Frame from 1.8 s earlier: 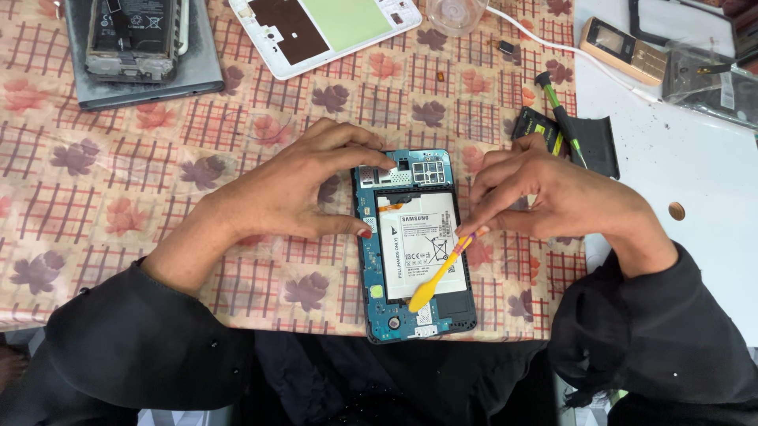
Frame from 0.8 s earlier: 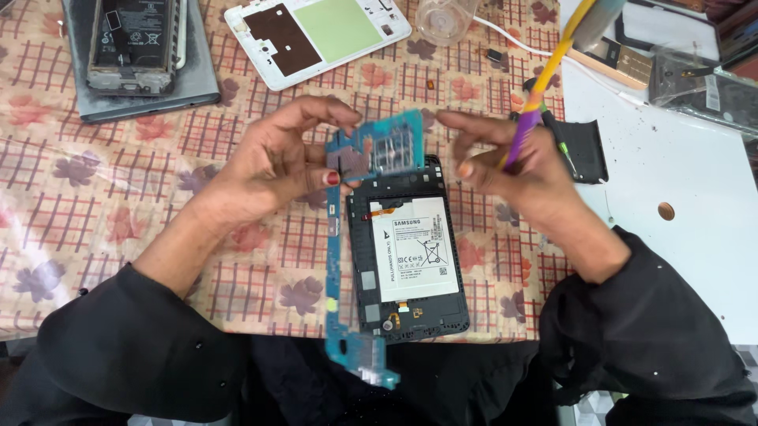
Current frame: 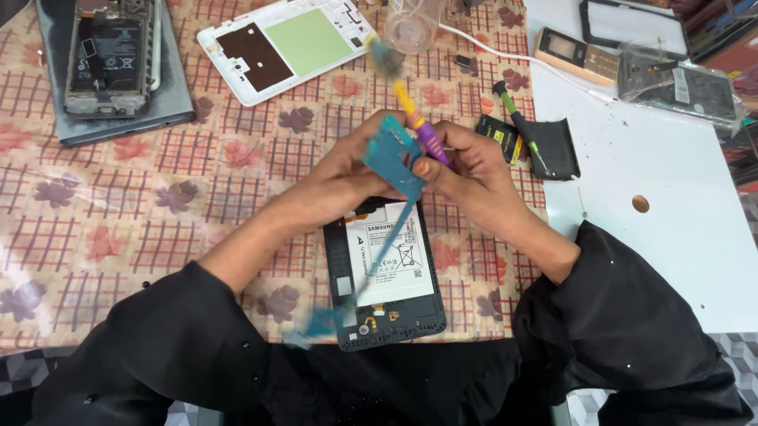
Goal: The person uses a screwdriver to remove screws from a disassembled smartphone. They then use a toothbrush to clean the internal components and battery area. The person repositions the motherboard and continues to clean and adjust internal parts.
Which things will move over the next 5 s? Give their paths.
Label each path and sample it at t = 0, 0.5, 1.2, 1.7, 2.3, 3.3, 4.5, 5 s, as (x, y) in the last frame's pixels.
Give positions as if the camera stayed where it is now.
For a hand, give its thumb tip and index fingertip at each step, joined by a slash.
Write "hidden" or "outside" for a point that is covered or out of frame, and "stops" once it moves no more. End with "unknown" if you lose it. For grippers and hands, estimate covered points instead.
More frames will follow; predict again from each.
yellow and purple toothbrush: (418, 122) (395, 143) (427, 144) (418, 167) (418, 168) (448, 164) (448, 169) (448, 138)
blue motherboard: (392, 233) (406, 247) (426, 243) (430, 244) (433, 240) (431, 244) (427, 247) (433, 250)
left hand: (407, 175)/(421, 117) (389, 161)/(403, 126) (369, 194)/(368, 163) (340, 218)/(354, 169) (344, 218)/(350, 171) (340, 216)/(347, 171) (341, 217)/(348, 172) (360, 199)/(381, 179)
right hand: (423, 166)/(414, 151) (408, 181)/(414, 172) (459, 150)/(443, 135) (454, 179)/(440, 162) (451, 185)/(438, 173) (475, 169)/(463, 157) (476, 170)/(465, 160) (473, 147)/(465, 130)

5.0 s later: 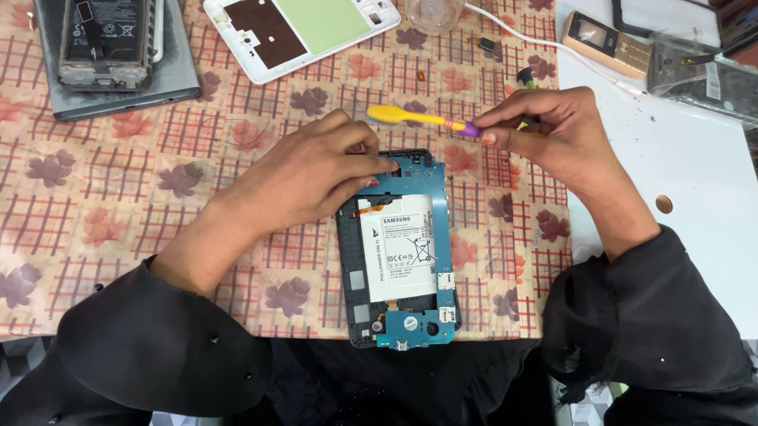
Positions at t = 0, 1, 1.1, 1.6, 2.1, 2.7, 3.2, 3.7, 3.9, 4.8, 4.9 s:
yellow and purple toothbrush: (462, 127) (412, 139) (412, 139) (414, 141) (419, 143) (428, 130) (415, 128) (415, 134) (419, 128) (462, 153) (463, 167)
left hand: (369, 187)/(392, 167) (361, 189)/(381, 174) (361, 190)/(380, 175) (376, 187)/(379, 172) (377, 189)/(382, 170) (371, 185)/(374, 172) (357, 186)/(374, 171) (498, 386)/(514, 335) (490, 357)/(503, 322) (369, 213)/(368, 168) (369, 213)/(369, 166)
right hand: (488, 137)/(481, 120) (433, 170)/(421, 167) (426, 187)/(419, 164) (429, 190)/(422, 171) (428, 190)/(427, 177) (450, 171)/(449, 141) (439, 161)/(432, 139) (441, 166)/(430, 141) (445, 160)/(435, 137) (493, 169)/(474, 146) (497, 178)/(475, 157)

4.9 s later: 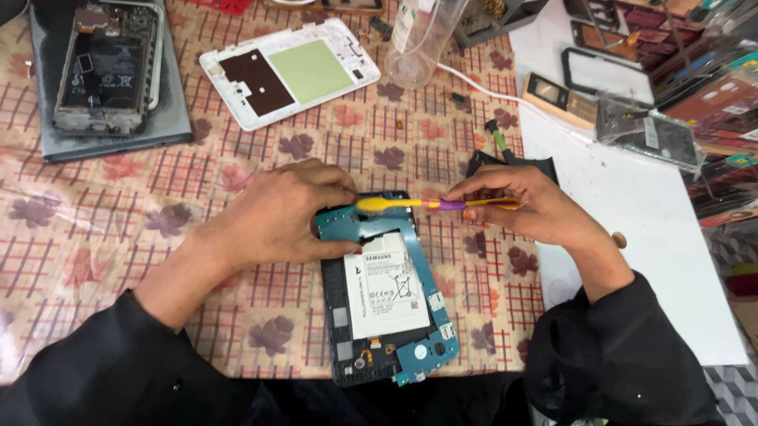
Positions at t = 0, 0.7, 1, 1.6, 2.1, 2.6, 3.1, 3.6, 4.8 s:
yellow and purple toothbrush: (441, 205) (452, 208) (468, 208) (476, 189) (488, 234) (482, 271) (462, 293) (515, 163) (434, 172)
blue motherboard: (423, 269) (411, 278) (413, 277) (426, 265) (422, 265) (423, 266) (422, 266) (423, 264) (563, 229)
left hand: (351, 250)/(351, 204) (338, 236)/(358, 197) (339, 233)/(354, 196) (337, 231)/(340, 201) (341, 230)/(334, 199) (339, 230)/(334, 199) (338, 232)/(333, 200) (342, 232)/(349, 183) (371, 215)/(389, 182)
right hand: (472, 215)/(451, 196) (479, 208)/(466, 193) (490, 206)/(480, 193) (503, 194)/(494, 179) (521, 233)/(503, 218) (511, 267)/(490, 257) (485, 288)/(462, 281) (542, 174)/(526, 157) (471, 200)/(463, 144)

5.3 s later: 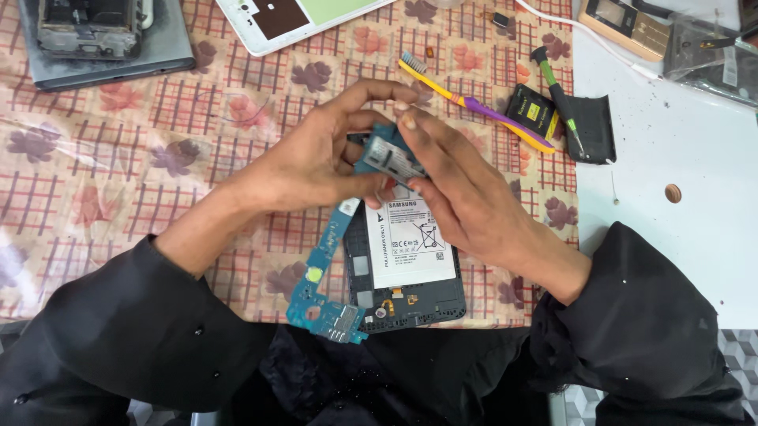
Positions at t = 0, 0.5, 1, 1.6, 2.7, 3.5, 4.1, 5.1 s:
blue motherboard: (338, 225) (342, 174) (363, 249) (361, 237) (370, 233) (372, 229) stops
left hand: (386, 182)/(411, 89) (364, 97)/(352, 30) (391, 188)/(406, 135) (382, 186)/(387, 134) (385, 171)/(394, 156) (382, 163)/(395, 154) (368, 137)/(404, 103) (370, 165)/(384, 152)
right hand: (413, 183)/(407, 122) (404, 306)/(399, 240) (409, 365)/(416, 335) (405, 341)/(398, 320) (415, 331)/(421, 310) (437, 189)/(412, 167) (441, 157)/(417, 141) (401, 204)/(392, 183)

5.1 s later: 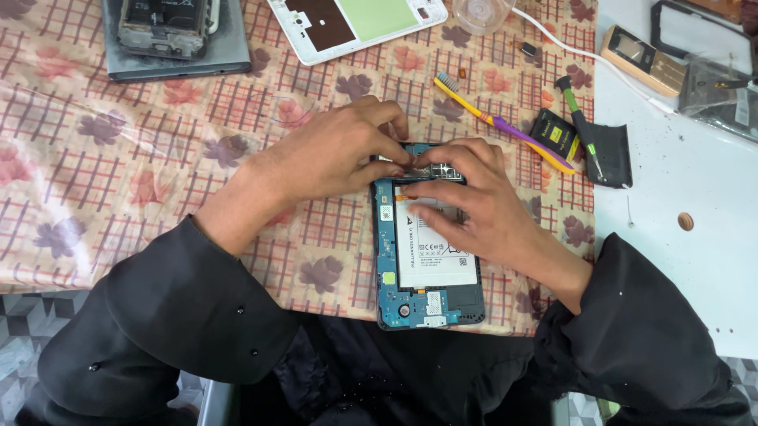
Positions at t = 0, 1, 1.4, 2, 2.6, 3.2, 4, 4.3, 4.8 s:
green and black screwdriver: (579, 121) (579, 121) (579, 121) (579, 121) (579, 121) (579, 121) (511, 107) (509, 118) (510, 122)
left hand: (392, 175)/(406, 163) (387, 179)/(396, 156) (360, 213)/(401, 167) (368, 219)/(405, 163) (371, 217)/(406, 161) (375, 122)/(401, 112) (379, 143)/(388, 139) (371, 145)/(379, 135) (389, 172)/(398, 145)
right hand: (418, 214)/(412, 193) (410, 202)/(412, 190) (401, 204)/(398, 194) (419, 211)/(400, 197) (430, 217)/(401, 201) (585, 102)/(594, 86) (506, 139)/(565, 56) (496, 138)/(558, 68) (496, 148)/(552, 86)

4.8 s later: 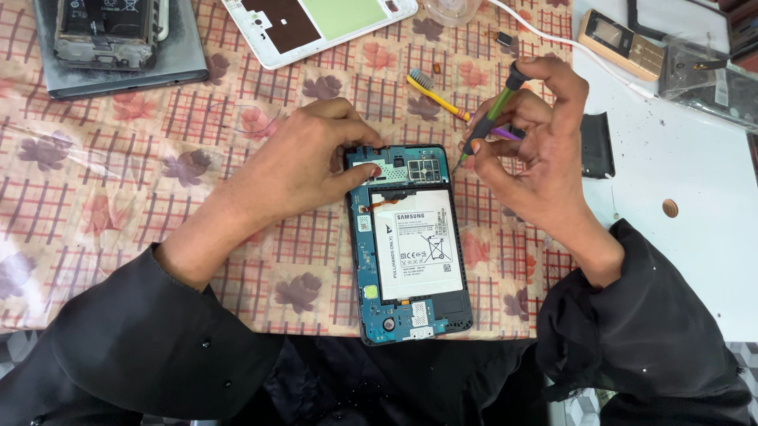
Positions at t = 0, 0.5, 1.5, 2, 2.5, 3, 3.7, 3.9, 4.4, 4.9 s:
green and black screwdriver: (490, 116) (489, 104) (433, 92) (432, 93) (437, 94) (438, 96) (403, 93) (395, 98) (386, 88) (405, 108)
left hand: (370, 174)/(378, 145) (375, 173)/(385, 127) (380, 178)/(386, 98) (380, 177)/(387, 96) (379, 179)/(386, 100) (379, 176)/(380, 143) (370, 178)/(363, 137) (361, 179)/(357, 136) (365, 181)/(358, 139) (362, 183)/(351, 141)
right hand: (478, 142)/(531, 77) (472, 127)/(550, 72) (417, 114)/(484, 55) (417, 115)/(483, 55) (420, 117)/(490, 57) (423, 119)/(490, 64) (382, 103)/(429, 39) (370, 114)/(421, 45) (373, 111)/(401, 47) (372, 112)/(423, 57)

